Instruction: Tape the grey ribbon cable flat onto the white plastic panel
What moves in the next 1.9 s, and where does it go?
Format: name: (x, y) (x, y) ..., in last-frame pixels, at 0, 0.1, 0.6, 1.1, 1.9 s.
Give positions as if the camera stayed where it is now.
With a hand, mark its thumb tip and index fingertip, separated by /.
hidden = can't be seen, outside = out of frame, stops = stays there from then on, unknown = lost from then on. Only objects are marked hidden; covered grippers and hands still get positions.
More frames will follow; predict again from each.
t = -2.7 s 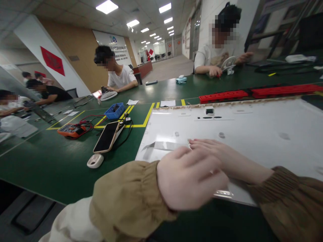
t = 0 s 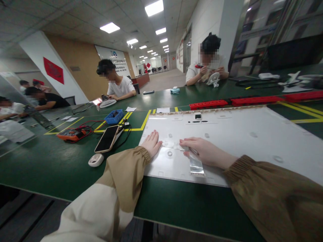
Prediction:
left hand: (160, 142)/(158, 133) (158, 139)/(155, 132) (156, 128)/(159, 126) (160, 135)/(163, 134) (161, 137)/(164, 132)

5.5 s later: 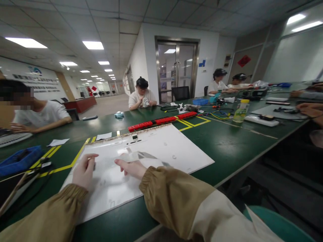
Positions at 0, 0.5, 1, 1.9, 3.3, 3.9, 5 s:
grey flat ribbon cable: (117, 157) (150, 150) (149, 151) (150, 149) (148, 152) stops
left hand: (95, 159)/(99, 157) (114, 159)/(115, 152) (116, 161)/(116, 163) (124, 174)/(127, 161) (118, 166)/(119, 167) (125, 171)/(120, 166) (123, 168)/(124, 169)
right hand: (115, 161)/(120, 165) (127, 146)/(129, 155) (127, 149)/(129, 156) (125, 151)/(128, 158) (120, 156)/(126, 163) (114, 162)/(122, 166) (119, 160)/(122, 167)

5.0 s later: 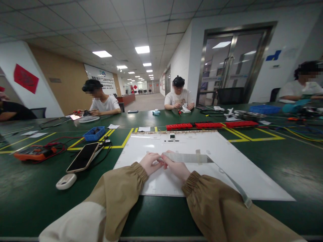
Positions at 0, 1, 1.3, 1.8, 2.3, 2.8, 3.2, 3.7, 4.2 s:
grey flat ribbon cable: (191, 158) (189, 159) (188, 159) (189, 159) (160, 148) (160, 146) (159, 145) (152, 154) (149, 159)
left hand: (163, 163)/(163, 164) (162, 164)/(164, 155) (162, 164)/(166, 149) (159, 159)/(162, 156) (143, 143)/(141, 146) (141, 143)/(140, 141) (130, 139)/(135, 140) (133, 139)/(131, 140) (133, 139)/(130, 142)

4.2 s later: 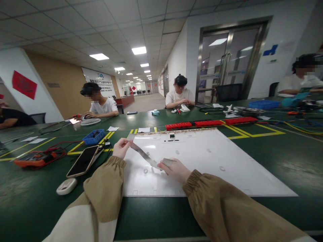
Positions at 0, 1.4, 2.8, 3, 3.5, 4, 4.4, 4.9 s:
grey flat ribbon cable: (149, 160) (152, 148) (148, 158) (149, 159) (157, 159) stops
left hand: (132, 141)/(130, 143) (131, 143)/(131, 143) (133, 153)/(135, 151) (143, 156)/(146, 152) (153, 163)/(157, 159) stops
right hand: (159, 163)/(162, 172) (166, 156)/(162, 153) (163, 158)/(156, 157) (164, 158)/(157, 157) (164, 160)/(158, 159) (162, 165)/(157, 165) stops

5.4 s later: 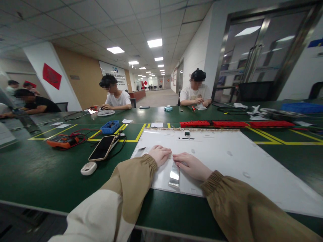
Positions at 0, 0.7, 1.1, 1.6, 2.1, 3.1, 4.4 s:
grey flat ribbon cable: (172, 158) (171, 158) (171, 158) (171, 158) (171, 159) (170, 158) (163, 156)
left hand: (168, 155)/(172, 153) (169, 155)/(172, 151) (168, 155)/(171, 151) (168, 156)/(170, 155) (165, 157)/(171, 161) (166, 157)/(171, 153) (152, 151)/(148, 144)

